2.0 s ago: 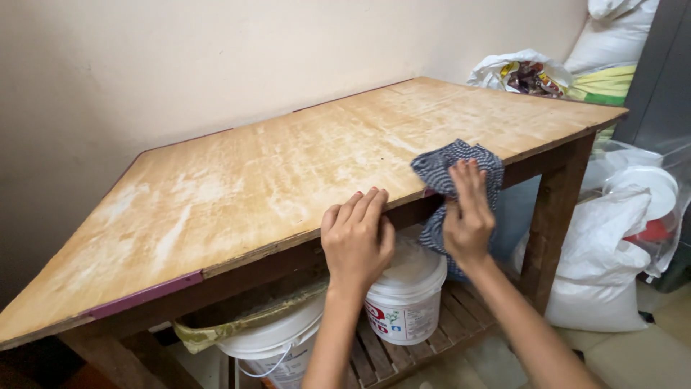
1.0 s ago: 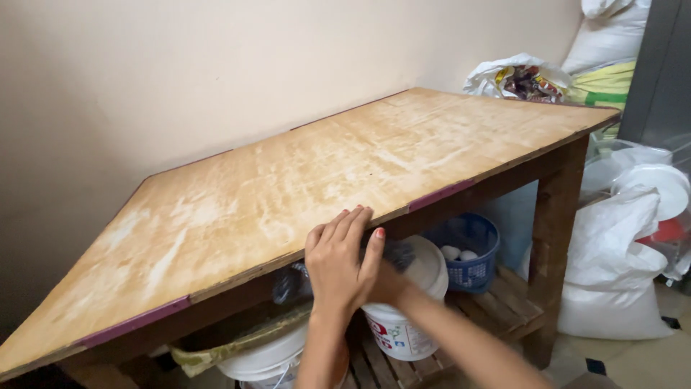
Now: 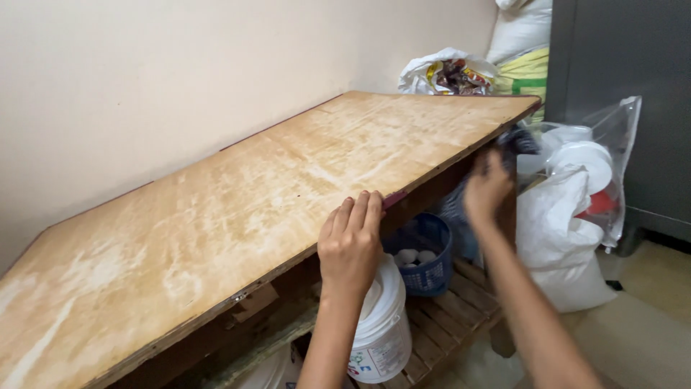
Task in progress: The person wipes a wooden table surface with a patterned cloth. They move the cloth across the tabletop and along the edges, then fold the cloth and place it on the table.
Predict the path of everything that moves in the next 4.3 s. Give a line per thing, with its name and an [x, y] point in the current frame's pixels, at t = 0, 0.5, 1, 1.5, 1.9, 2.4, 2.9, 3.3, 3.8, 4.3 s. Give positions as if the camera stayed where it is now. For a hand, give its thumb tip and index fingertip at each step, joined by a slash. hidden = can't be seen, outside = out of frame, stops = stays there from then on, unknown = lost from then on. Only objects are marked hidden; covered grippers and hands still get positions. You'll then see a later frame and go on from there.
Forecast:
navy cloth with white dotted pattern: [502, 157] [486, 172] [463, 186] [469, 185] [419, 220] [310, 261] [394, 239] [251, 319] outside outside
left hand: [379, 207]/[372, 193] [376, 212]/[373, 196] [377, 211]/[374, 194] [380, 213]/[376, 195] [381, 214]/[378, 193] [385, 222]/[367, 186] outside outside outside outside
right hand: [482, 152]/[484, 152] [469, 163]/[471, 167] [450, 174]/[454, 169] [453, 188]/[455, 182] [390, 243]/[387, 227] [332, 271]/[341, 242] [367, 233]/[368, 224] [203, 335]/[201, 334] outside outside

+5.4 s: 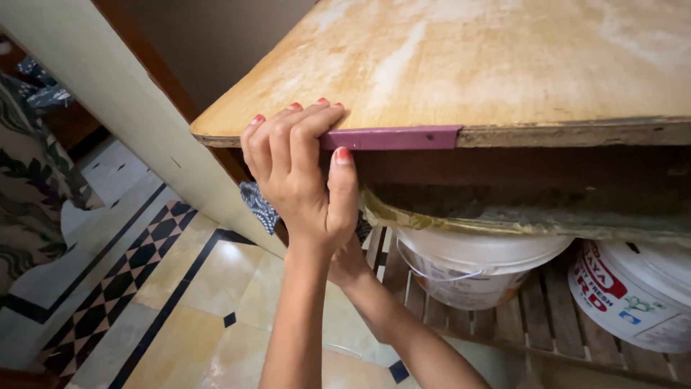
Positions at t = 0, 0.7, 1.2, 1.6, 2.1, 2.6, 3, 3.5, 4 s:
navy cloth with white dotted pattern: [259, 205] [357, 323] [264, 211] [442, 277] [427, 115] [406, 85] [595, 54] [479, 99] [374, 118]
left hand: [349, 151]/[336, 113] [350, 153]/[342, 114] [344, 152]/[343, 120] [351, 167]/[339, 137] [340, 170]/[327, 140] [336, 169]/[325, 137] [332, 166]/[321, 140] [336, 172]/[323, 146] [335, 184]/[323, 139]
right hand: [287, 228]/[298, 185] [372, 329]/[362, 321] [323, 268]/[318, 265] [525, 281]/[462, 257] [406, 128]/[400, 106] [367, 105]/[381, 93] [559, 61]/[554, 59] [480, 115]/[473, 103] [350, 124]/[326, 93]

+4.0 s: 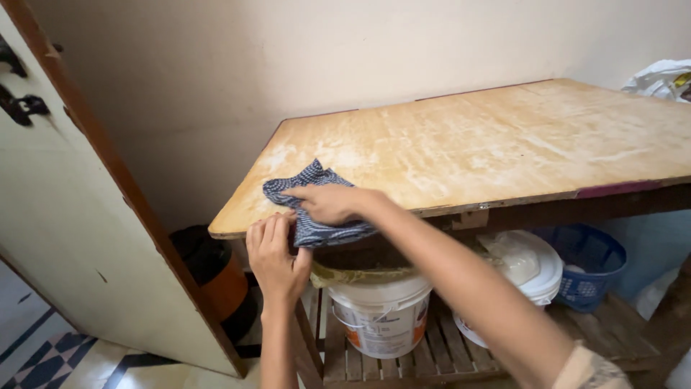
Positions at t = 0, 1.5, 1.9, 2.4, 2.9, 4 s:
navy cloth with white dotted pattern: [316, 203] [507, 189] [573, 187] [611, 183] [640, 185] [520, 151]
left hand: [303, 239]/[294, 215] [479, 182]/[460, 187] [482, 190]/[458, 184] [489, 198]/[455, 186] [560, 178]/[499, 187] [437, 231]/[431, 215]
right hand: [303, 208]/[284, 191] [490, 181]/[473, 175] [560, 177]/[547, 170] [603, 176]/[581, 165] [631, 165]/[618, 162] [504, 161]/[482, 141]

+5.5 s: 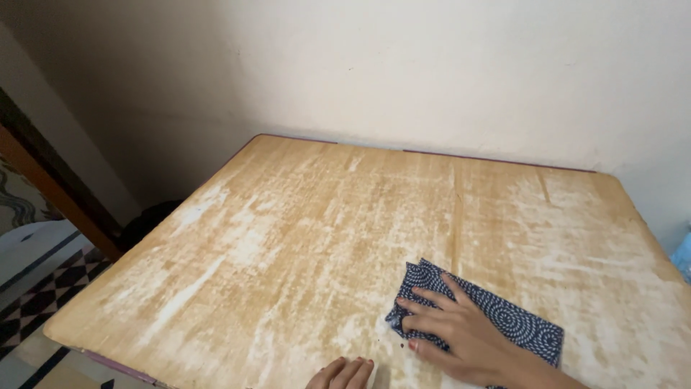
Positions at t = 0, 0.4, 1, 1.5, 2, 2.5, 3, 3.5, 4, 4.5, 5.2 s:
navy cloth with white dotted pattern: [477, 322] [498, 309] [334, 275] outside outside [665, 375] [512, 272] [505, 216] [497, 209] [541, 200] [569, 200]
left hand: [362, 378]/[367, 364] [366, 371]/[367, 360] [379, 376]/[368, 353] outside outside/[571, 366] [586, 342]/[590, 318] [512, 243]/[510, 230] [490, 205]/[480, 186] [493, 191]/[490, 173] [488, 190]/[488, 173] [485, 188]/[486, 176]
right hand: [408, 359]/[399, 341] [459, 304]/[449, 293] [301, 294]/[298, 259] outside/[445, 382] outside [601, 336]/[619, 301] [483, 258]/[487, 227] [481, 208]/[490, 185] [470, 205]/[484, 179] [512, 177]/[536, 166] [543, 179]/[564, 170]

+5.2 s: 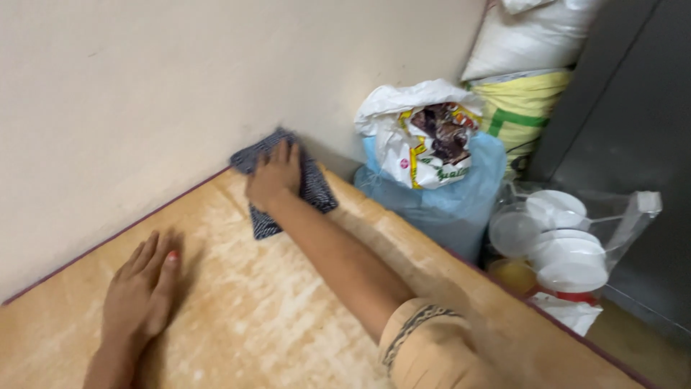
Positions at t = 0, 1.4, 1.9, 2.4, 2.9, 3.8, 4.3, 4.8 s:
navy cloth with white dotted pattern: [281, 182] [221, 203] [206, 230] [216, 219] [178, 238] [182, 245] [253, 186] [263, 312]
left hand: [172, 257]/[168, 231] [153, 258]/[136, 232] [169, 263]/[150, 234] [151, 254]/[132, 221] [154, 268]/[154, 241] [154, 251]/[136, 218] [184, 275]/[166, 241] [218, 322]/[214, 295]
right hand: [240, 180]/[254, 153] [204, 218]/[214, 214] [183, 251]/[185, 231] [186, 232]/[200, 220] [171, 266]/[166, 250] [158, 271]/[143, 246] [228, 206]/[246, 172] [226, 366]/[227, 303]

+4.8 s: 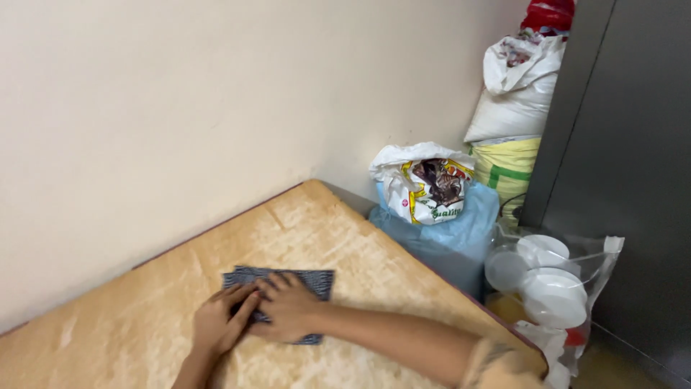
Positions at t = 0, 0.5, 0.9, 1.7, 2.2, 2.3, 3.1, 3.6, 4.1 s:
navy cloth with white dotted pattern: [283, 300] [368, 319] [403, 344] [369, 288] [324, 334] [324, 332] [329, 320] [326, 310] [331, 300]
left hand: [255, 298]/[253, 285] [294, 316]/[293, 291] [297, 321]/[298, 314] [289, 315]/[284, 286] [263, 299]/[266, 283] [255, 299]/[263, 283] [267, 298]/[269, 282] [267, 301]/[270, 283] [274, 315]/[279, 290]
right hand: [257, 330]/[260, 295] [340, 343]/[341, 303] [387, 371]/[386, 325] [337, 307]/[331, 276] [277, 361]/[283, 345] [284, 356]/[293, 346] [314, 313]/[321, 301] [324, 319]/[327, 313] [329, 296]/[328, 292]

